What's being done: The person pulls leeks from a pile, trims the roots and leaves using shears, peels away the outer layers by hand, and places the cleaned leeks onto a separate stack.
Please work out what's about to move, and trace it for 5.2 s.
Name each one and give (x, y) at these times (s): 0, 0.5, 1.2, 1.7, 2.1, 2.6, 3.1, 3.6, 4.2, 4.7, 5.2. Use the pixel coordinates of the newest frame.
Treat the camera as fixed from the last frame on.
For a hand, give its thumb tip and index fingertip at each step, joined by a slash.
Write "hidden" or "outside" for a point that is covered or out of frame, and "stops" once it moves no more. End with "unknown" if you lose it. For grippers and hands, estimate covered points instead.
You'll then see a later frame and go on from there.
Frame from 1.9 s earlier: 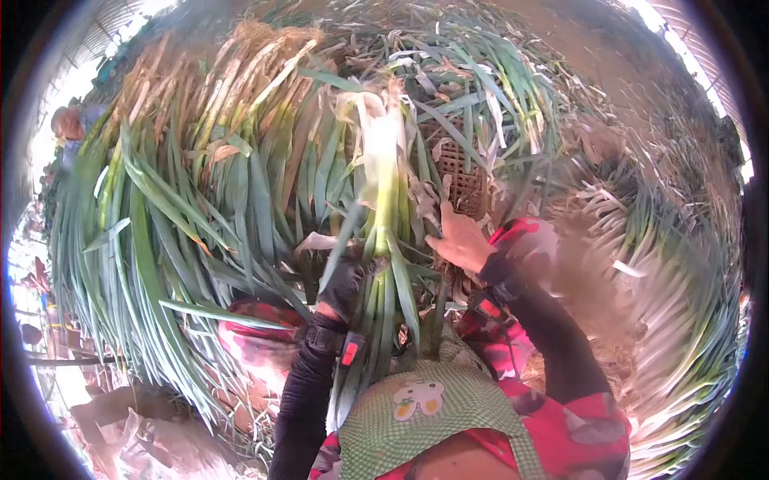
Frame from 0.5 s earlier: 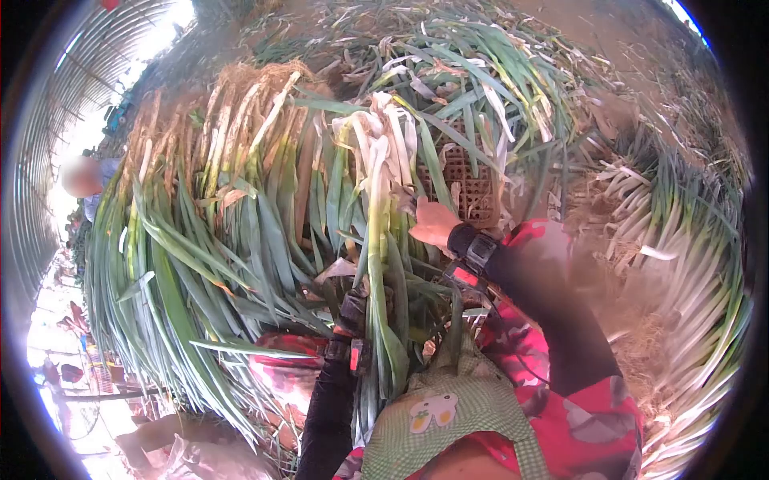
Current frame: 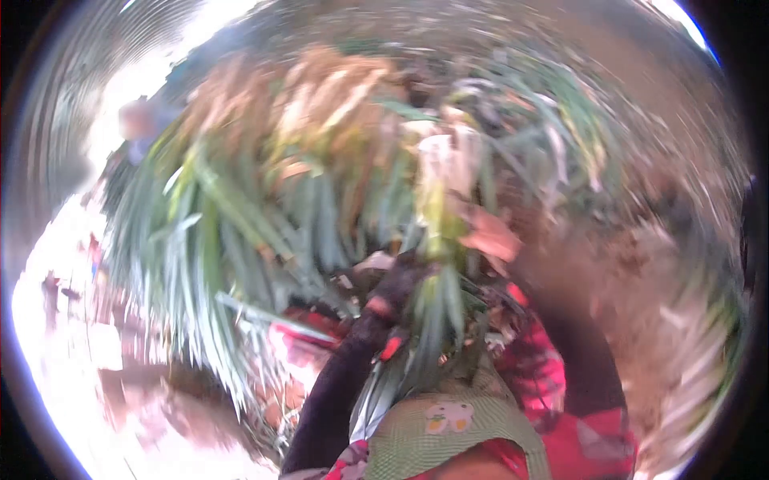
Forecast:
metal shears: (457, 210) (451, 277) (389, 319) (386, 306) (477, 321) (462, 300) (465, 250) (468, 197) (457, 290) (459, 258) (461, 261)
leek: (435, 234) (433, 250) (433, 250) (433, 250) hidden hidden hidden hidden hidden hidden hidden
leek: hidden (191, 192) (343, 300) (355, 269) (439, 258) (440, 261) (439, 251) (437, 256) (415, 250) (432, 247) (432, 252)
left hand: (437, 275)/(438, 267) (204, 211)/(191, 204) (370, 373)/(370, 353) (364, 274)/(362, 266) (446, 270)/(428, 261) (446, 277)/(427, 266) (442, 278)/(424, 264) (436, 272)/(430, 263) (415, 256)/(405, 247) (426, 260)/(420, 250) (429, 268)/(415, 258)
right hand: (470, 224)/(479, 214) (450, 307)/(457, 274) (417, 353)/(425, 322) (407, 344)/(413, 314) (483, 358)/(500, 329) (469, 336)/(485, 311) (473, 277)/(484, 258) (475, 221)/(484, 209) (465, 334)/(477, 306) (469, 297)/(480, 275) (469, 300)/(483, 276)

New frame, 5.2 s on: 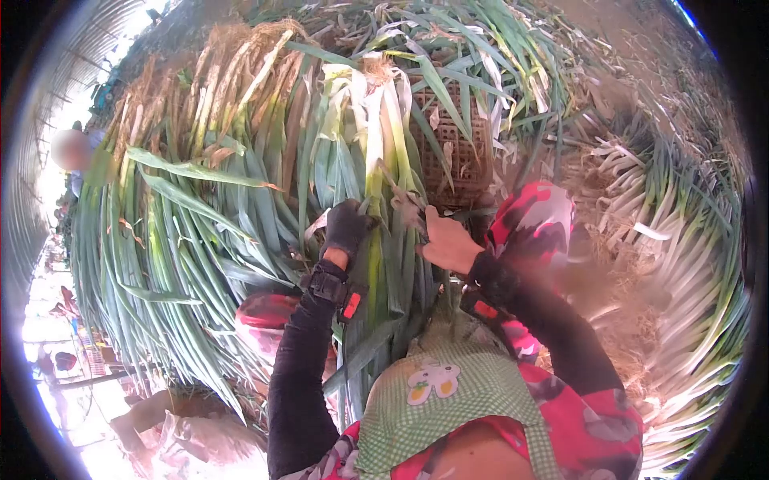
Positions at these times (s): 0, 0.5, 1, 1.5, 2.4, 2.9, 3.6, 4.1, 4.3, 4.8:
metal shears: (406, 206) (393, 184) (411, 169) (392, 234) (392, 146) (387, 172) (378, 215) (377, 228) (385, 262) (417, 276)
leek: (374, 204) (354, 201) (380, 203) (335, 189) (369, 214) (377, 212) (373, 227) (373, 227) (373, 227) hidden
leek: hidden hidden hidden hidden hidden hidden (151, 220) (264, 283) (301, 276) (363, 247)
left hand: (375, 221)/(359, 214) (352, 220)/(339, 213) (388, 223)/(375, 214) (341, 210)/(326, 201) (368, 227)/(367, 221) (336, 227)/(344, 217) (169, 236)/(154, 230) (281, 296)/(254, 286) (336, 304)/(301, 294) (381, 276)/(353, 252)
right hand: (424, 246)/(434, 217) (410, 213)/(417, 193) (425, 200)/(434, 178) (418, 269)/(424, 229) (412, 172)/(418, 151) (402, 157)/(409, 147) (387, 252)/(392, 219) (399, 276)/(403, 236) (415, 302)/(418, 265) (441, 316)/(443, 273)

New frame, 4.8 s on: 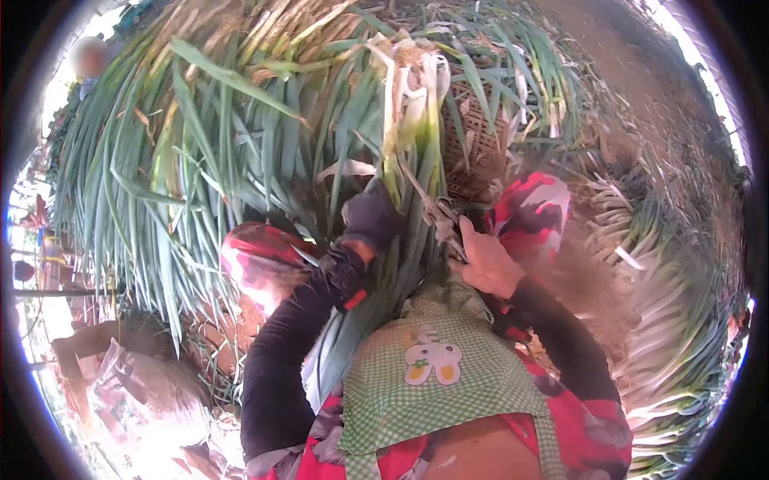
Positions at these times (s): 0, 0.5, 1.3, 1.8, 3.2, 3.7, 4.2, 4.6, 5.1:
metal shears: (440, 218) (435, 187) (442, 102) (451, 197) (428, 112) (426, 116) (452, 134) (457, 121) (456, 141)
leek: (389, 186) (397, 179) (398, 152) (395, 166) (374, 166) (366, 158) (391, 185) (397, 184) (378, 156)
left hand: (399, 217)/(378, 189) (408, 197)/(388, 161) (394, 168)/(393, 163) (398, 183)/(386, 168) (381, 183)/(367, 163) (376, 175)/(370, 157) (391, 216)/(390, 189) (404, 208)/(401, 194) (379, 172)/(371, 150)
right hand: (454, 263)/(465, 221) (450, 223)/(459, 201) (444, 118)/(453, 113) (458, 229)/(469, 203) (427, 135)/(440, 131) (432, 140)/(439, 133) (454, 159)/(465, 153) (451, 148)/(464, 137) (451, 167)/(465, 152)

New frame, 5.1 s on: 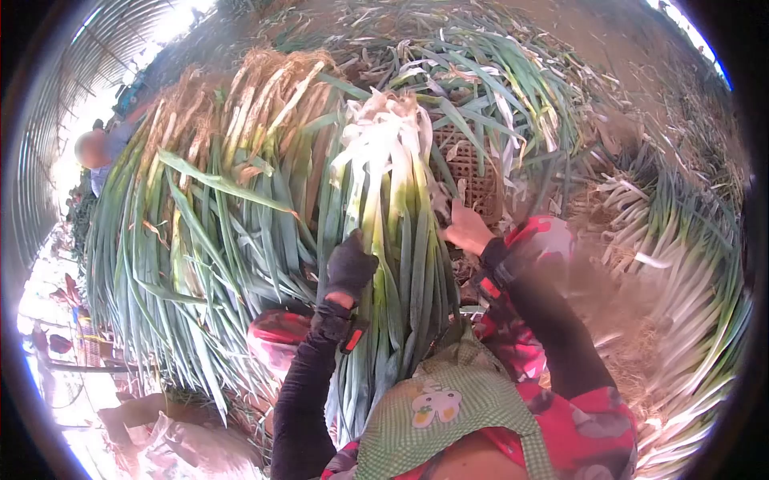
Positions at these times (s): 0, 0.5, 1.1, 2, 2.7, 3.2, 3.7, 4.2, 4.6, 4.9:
metal shears: (440, 204) hidden hidden (447, 275) (447, 265) (431, 265) (403, 268) (381, 203) (363, 169) (388, 220)
thick leek with a yellowed leaf: hidden hidden (179, 234) (381, 252) (381, 262) (352, 237) (365, 268) (358, 245) (355, 231) (331, 240)
left hand: (370, 255)/(360, 234) (394, 266)/(385, 249) (185, 237)/(171, 233) (392, 236)/(383, 227) (391, 282)/(378, 254) (348, 247)/(348, 231) (376, 270)/(381, 272) (374, 272)/(369, 266) (377, 276)/(371, 263) (352, 263)/(347, 241)
right hand: (440, 234)/(452, 212) (427, 201)/(425, 185) (406, 248)/(408, 217) (453, 307)/(464, 277) (444, 303)/(458, 274) (437, 304)/(451, 271) (429, 300)/(429, 264) (391, 224)/(402, 208) (374, 192)/(382, 173) (393, 245)/(399, 220)

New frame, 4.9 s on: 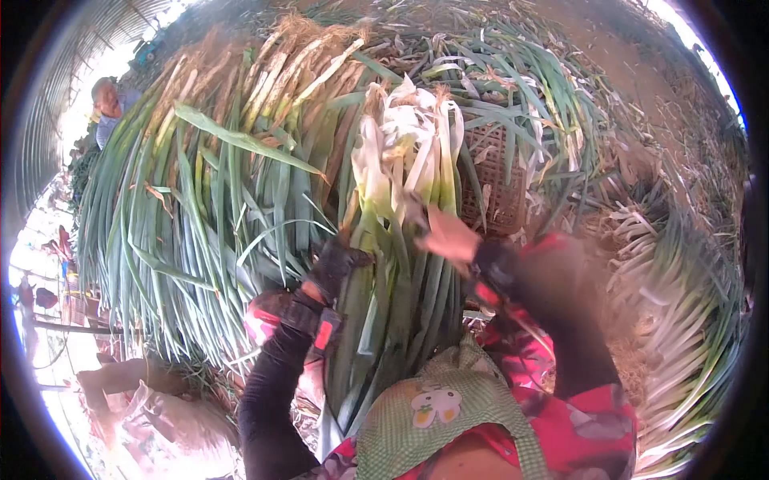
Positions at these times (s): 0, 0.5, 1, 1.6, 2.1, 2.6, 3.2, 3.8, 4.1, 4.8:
metal shears: (415, 216) (479, 221) (472, 194) hidden hidden (326, 237) (289, 239) (290, 242) (338, 250) (342, 255)
thick leek with a yellowed leaf: (367, 234) (433, 283) (333, 312) stops
torn leek leaf tips: hidden hidden hidden hidden (199, 359) (145, 365) (136, 397) hidden hidden hidden
loose green leek leaves: hidden hidden hidden hidden hidden hidden hidden hidden (172, 284) (172, 395)
left hand: (375, 258)/(370, 232) (427, 308)/(423, 262) (370, 252)/(373, 239) (261, 240)/(260, 236) (199, 391)/(202, 386) (137, 405)/(133, 398) (123, 427)/(116, 418) (187, 467)/(183, 461) (231, 279)/(229, 279) (182, 478)/(180, 469)
right hand: (417, 243)/(425, 218) (482, 251)/(498, 226) (470, 210)/(481, 194) (471, 217)/(485, 193) (451, 245)/(454, 211) (340, 269)/(347, 238) (305, 270)/(312, 242) (298, 272)/(308, 244) (341, 280)/(343, 249) (347, 286)/(358, 252)

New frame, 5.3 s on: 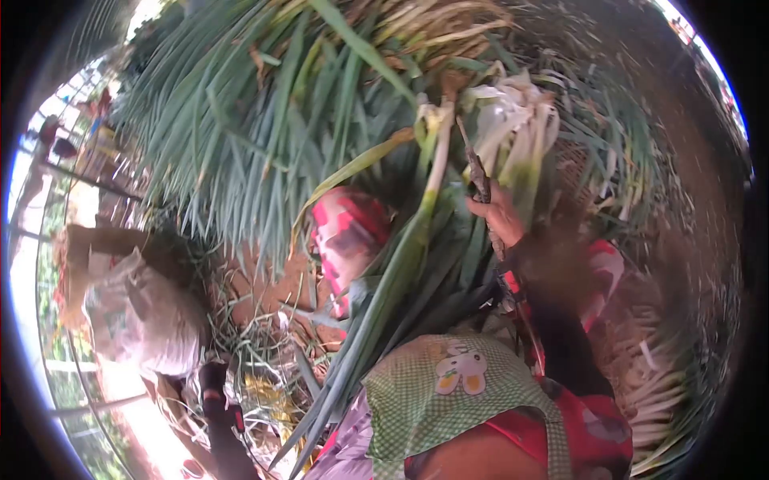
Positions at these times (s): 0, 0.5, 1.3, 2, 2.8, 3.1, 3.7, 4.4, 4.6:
metal shears: (477, 174) (545, 187) hidden hidden hidden (548, 217) (531, 252) (517, 211) (533, 217)
thick leek with a yellowed leaf: (421, 222) (444, 211) (484, 201) (484, 201) (484, 201) (484, 201) hidden hidden hidden
leek with brown skin: hidden hidden (311, 55) (274, 43) (273, 48) (450, 179) (479, 201) (488, 182) (482, 178)
slender white-stemmed leek: hidden hidden hidden hidden hidden (312, 136) (325, 181) stops
left hand: (229, 368)/(224, 365) (459, 208)/(447, 189) (320, 75)/(297, 55) (295, 74)/(280, 55) (262, 72)/(260, 65) (439, 206)/(443, 199) (458, 198)/(459, 193) (478, 174)/(474, 168) (474, 169)/(470, 164)
right hand: (468, 201)/(477, 188) (528, 215)/(539, 197) (530, 198)/(541, 178) (533, 223)/(546, 200) (517, 227)/(535, 212) (530, 233)/(547, 221) (521, 283)/(540, 266) (511, 234)/(527, 229) (525, 244)/(541, 235)

